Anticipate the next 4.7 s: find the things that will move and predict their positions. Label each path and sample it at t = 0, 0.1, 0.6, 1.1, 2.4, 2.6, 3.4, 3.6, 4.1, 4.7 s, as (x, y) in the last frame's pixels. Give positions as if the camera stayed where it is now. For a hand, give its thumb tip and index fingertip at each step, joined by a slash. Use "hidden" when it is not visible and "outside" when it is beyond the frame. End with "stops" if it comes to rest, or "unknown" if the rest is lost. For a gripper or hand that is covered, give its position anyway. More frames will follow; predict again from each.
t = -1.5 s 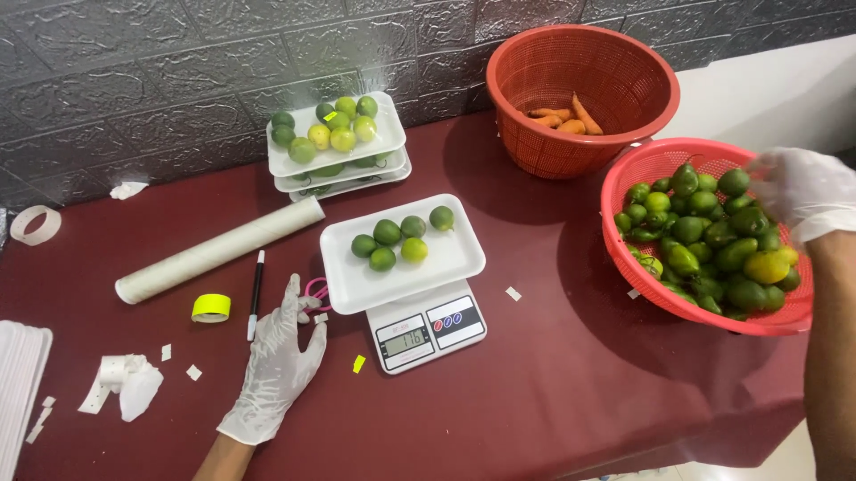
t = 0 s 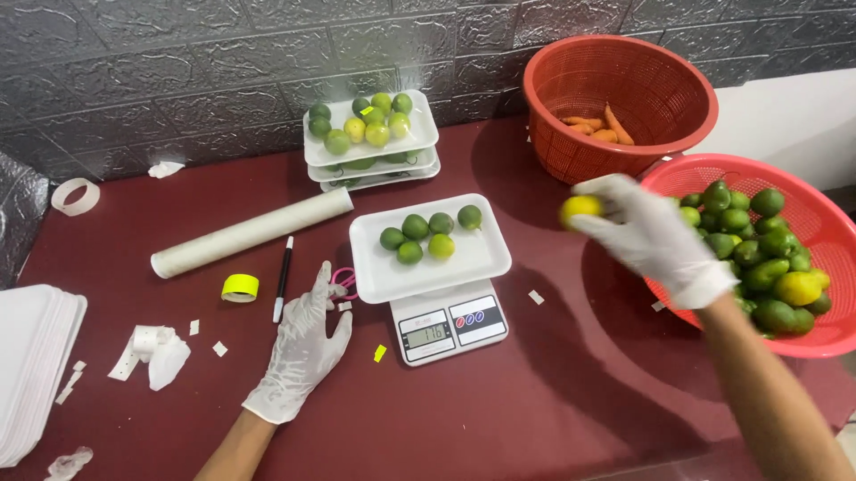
yellow lime: (580, 211) (529, 227) (466, 238) stops
green lime: hidden hidden hidden hidden hidden hidden hidden hidden (583, 204) (382, 266)
right hand: (574, 219)/(575, 195) (519, 237)/(520, 207) (461, 243)/(464, 220) (481, 349)/(471, 330) (779, 298)/(796, 254) (782, 291)/(782, 265) (686, 211)/(689, 197) (668, 221)/(685, 208) (575, 221)/(566, 188) (393, 278)/(378, 267)

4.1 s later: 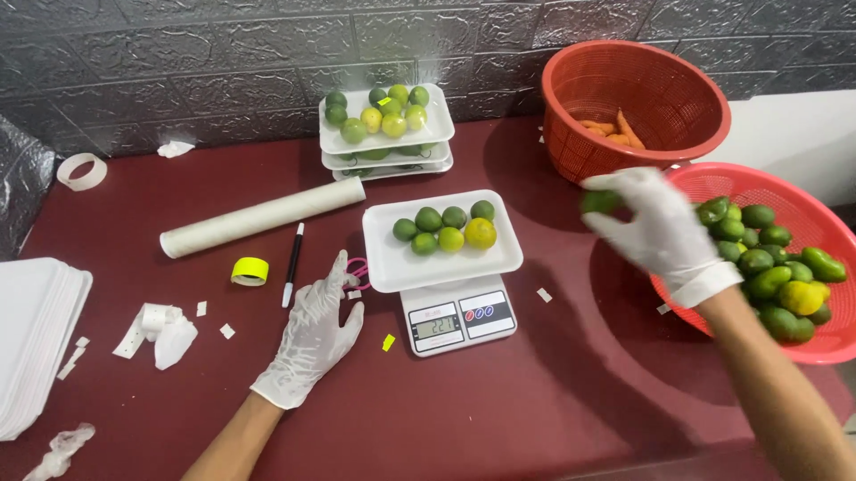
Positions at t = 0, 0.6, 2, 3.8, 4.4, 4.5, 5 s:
green lime: (601, 202) (397, 254) stops
dark green lime: hidden hidden hidden hidden (734, 214) (755, 192) (466, 250)
right hand: (591, 218)/(585, 185) (407, 266)/(393, 254) (801, 244)/(783, 230) (791, 225)/(780, 220) (735, 231)/(746, 199) (734, 211)/(760, 184) (470, 266)/(458, 229)

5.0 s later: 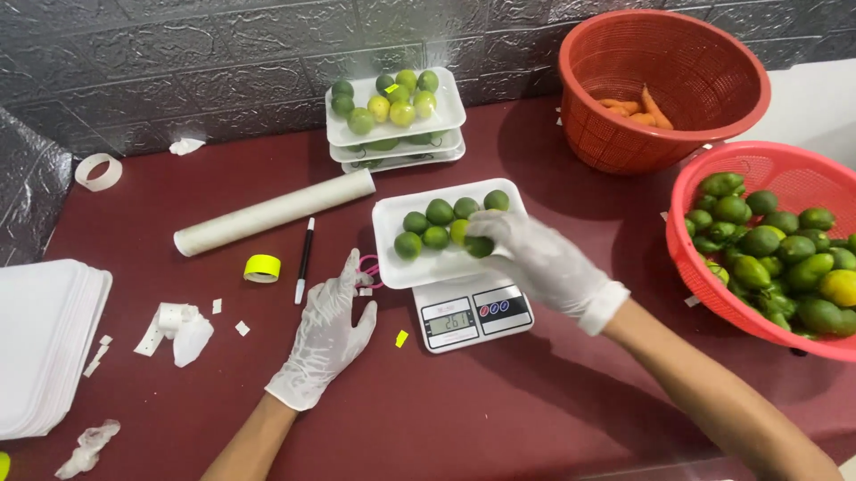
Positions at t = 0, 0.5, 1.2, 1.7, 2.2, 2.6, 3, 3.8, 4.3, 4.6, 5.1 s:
white foam tray: (451, 232) (451, 232) (451, 232) (450, 237) (423, 274) (417, 272) (388, 264) (382, 262) (393, 266) (403, 273) (412, 271)
white digital kitchen scale: (468, 290) (468, 290) (468, 290) (468, 290) (468, 290) (468, 290) (462, 278) (467, 273) (521, 180) (521, 143) (520, 139)
yellow lime: (494, 225) (494, 225) (494, 225) (494, 225) (460, 272) (448, 275) (422, 265) (414, 263) (423, 268) (433, 276) (446, 266)
green lime: (408, 244) (408, 244) (408, 244) (408, 244) (367, 302) (350, 311) (321, 307) (314, 305) (325, 309) (333, 313) (354, 315)
dark green lime: (479, 244) (454, 248) (448, 256) (448, 256) (409, 304) (398, 302) (370, 296) (363, 294) (371, 298) (381, 305) (399, 300)
left hand: (372, 303)/(355, 251) (370, 305)/(354, 252) (371, 298)/(355, 247) (367, 287)/(363, 246) (344, 273)/(363, 259) (340, 273)/(353, 259) (311, 268)/(327, 254) (304, 270)/(319, 257) (312, 271)/(326, 261) (324, 272)/(342, 262) (338, 281)/(353, 266)
right hand: (484, 261)/(470, 224) (460, 267)/(461, 232) (547, 213)/(542, 190) (526, 245)/(525, 216) (496, 278)/(501, 250) (510, 271)/(503, 239) (479, 352)/(466, 301) (463, 342)/(442, 305) (531, 230)/(512, 206) (536, 194)/(512, 169) (502, 208)/(492, 206)

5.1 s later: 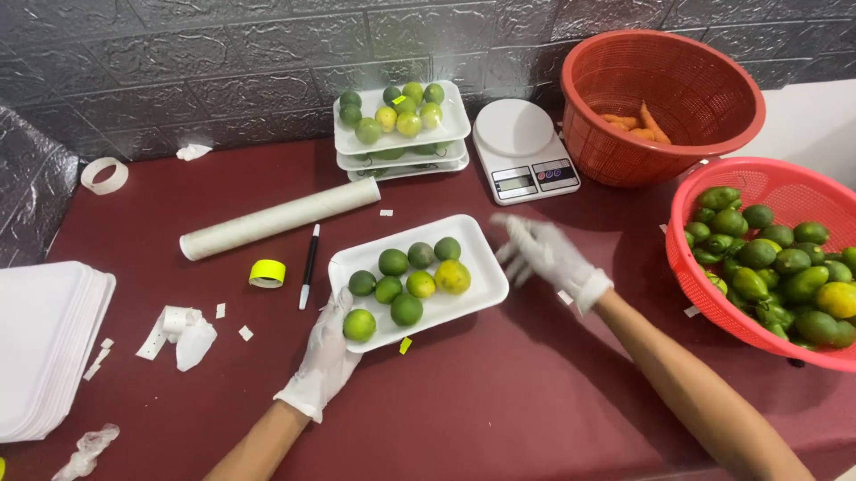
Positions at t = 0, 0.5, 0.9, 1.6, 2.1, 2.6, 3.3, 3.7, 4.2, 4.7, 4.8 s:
white foam tray: (417, 281) (448, 289) (461, 291) (462, 291) (460, 292) (459, 290) (462, 292) (463, 293) (505, 280) (560, 264) (563, 262)
pink-handled scissors: (366, 291) (366, 291) (366, 291) (366, 291) (366, 291) (366, 291) (366, 291) (366, 291) (373, 291) (336, 326) (325, 327)
yellow lime: (452, 277) (480, 237) (482, 240) (486, 252) (489, 262) (487, 261) (487, 261) (487, 261) (508, 245) (561, 227) (566, 227)
green lime: (358, 325) (442, 343) (473, 327) (468, 335) (466, 337) (467, 339) (472, 340) (477, 340) (537, 322) (601, 300) (606, 296)
dark green lime: (405, 310) (474, 300) (490, 300) (488, 307) (484, 308) (485, 307) (488, 308) (491, 307) (533, 285) (591, 265) (595, 265)
left hand: (345, 289)/(359, 275) (383, 309)/(391, 308) (404, 336)/(381, 345) (410, 342)/(381, 346) (409, 343)/(387, 348) (396, 324)/(387, 332) (405, 330)/(397, 335) (403, 332)/(398, 341) (375, 311)/(377, 283) (335, 336)/(342, 304) (323, 337)/(332, 309)
right hand: (507, 220)/(496, 218) (503, 253)/(492, 228) (499, 231)/(486, 205) (462, 255)/(446, 235) (513, 254)/(508, 230) (510, 287)/(523, 248) (505, 291)/(518, 250) (507, 289)/(518, 248) (535, 264)/(548, 234) (590, 244)/(593, 222) (595, 244)/(596, 221)

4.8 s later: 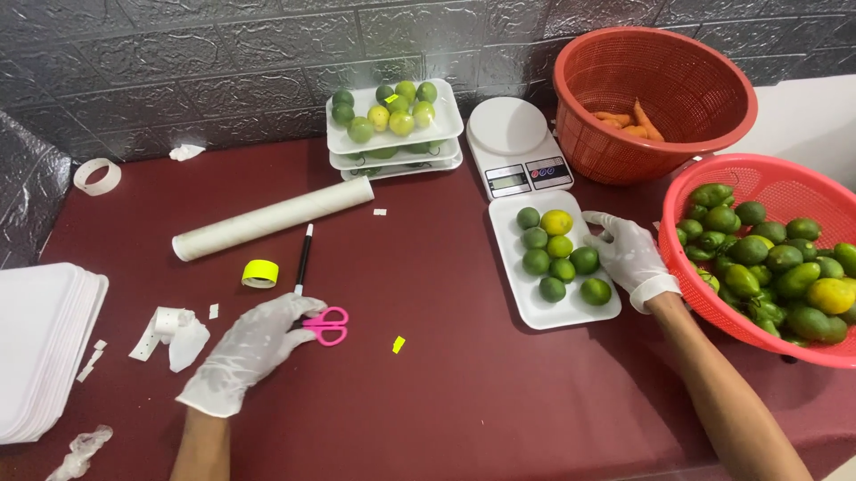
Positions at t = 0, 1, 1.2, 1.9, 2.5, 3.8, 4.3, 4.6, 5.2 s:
roll of cling film: (273, 219) (273, 219) (273, 219) (273, 219) (270, 218) (374, 181) (356, 169) (359, 167) (401, 229)
pink-handled scissors: (316, 325) (262, 359) (262, 359) (245, 337) (193, 329) stops
black marker pen: (302, 263) (283, 260) (267, 274) (213, 283) (172, 315) stops
roll of neon yellow labels: (259, 274) (253, 275) (235, 279) (163, 297) (168, 286) stops
left hand: (314, 335)/(323, 306) (290, 292)/(278, 271) (274, 293)/(263, 272) (243, 290)/(219, 263) (286, 232)/(274, 178) (417, 180)/(377, 123) (387, 164)/(370, 120) (370, 146)/(361, 106) (401, 291)/(432, 265)
right hand: (585, 240)/(587, 216) (484, 255)/(470, 222) (492, 256)/(475, 223) (495, 252)/(481, 213) (429, 166)/(439, 126) (399, 121)/(411, 102) (421, 108)/(425, 118) (430, 95)/(421, 101) (402, 139)/(399, 145)

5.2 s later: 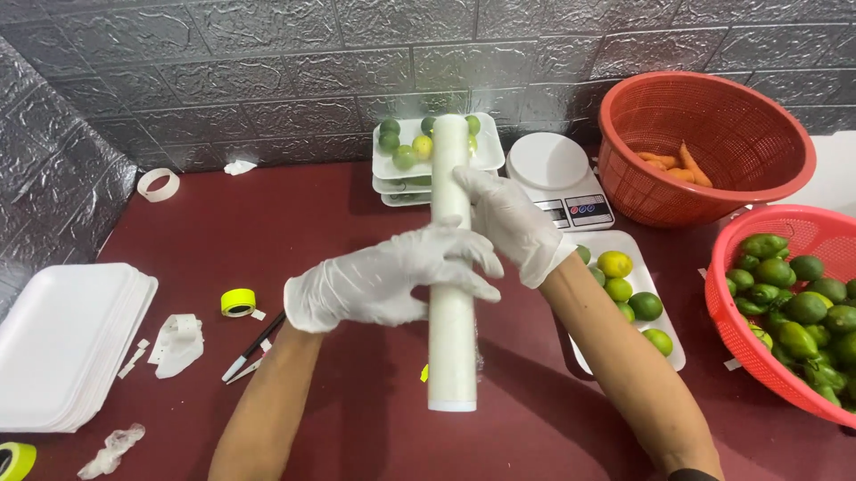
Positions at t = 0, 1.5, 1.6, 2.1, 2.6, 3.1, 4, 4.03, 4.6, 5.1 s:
roll of cling film: (452, 261) (422, 252) (427, 253) (399, 227) (393, 245) (375, 221) (403, 251) (405, 251) (404, 251) (384, 218)
left hand: (451, 323)/(486, 300) (442, 203)/(443, 159) (445, 200)/(448, 154) (420, 177)/(413, 128) (388, 162)/(398, 128) (367, 150)/(370, 117) (410, 179)/(418, 144) (413, 181)/(422, 148) (410, 177)/(424, 147) (358, 143)/(376, 116)
right hand: (455, 171)/(450, 177) (487, 142)/(484, 150) (486, 141)/(480, 150) (414, 220)/(424, 210) (423, 208)/(425, 207) (396, 260)/(400, 248) (441, 164)/(426, 180) (444, 166)/(431, 180) (468, 154)/(443, 164) (390, 247)/(398, 223)

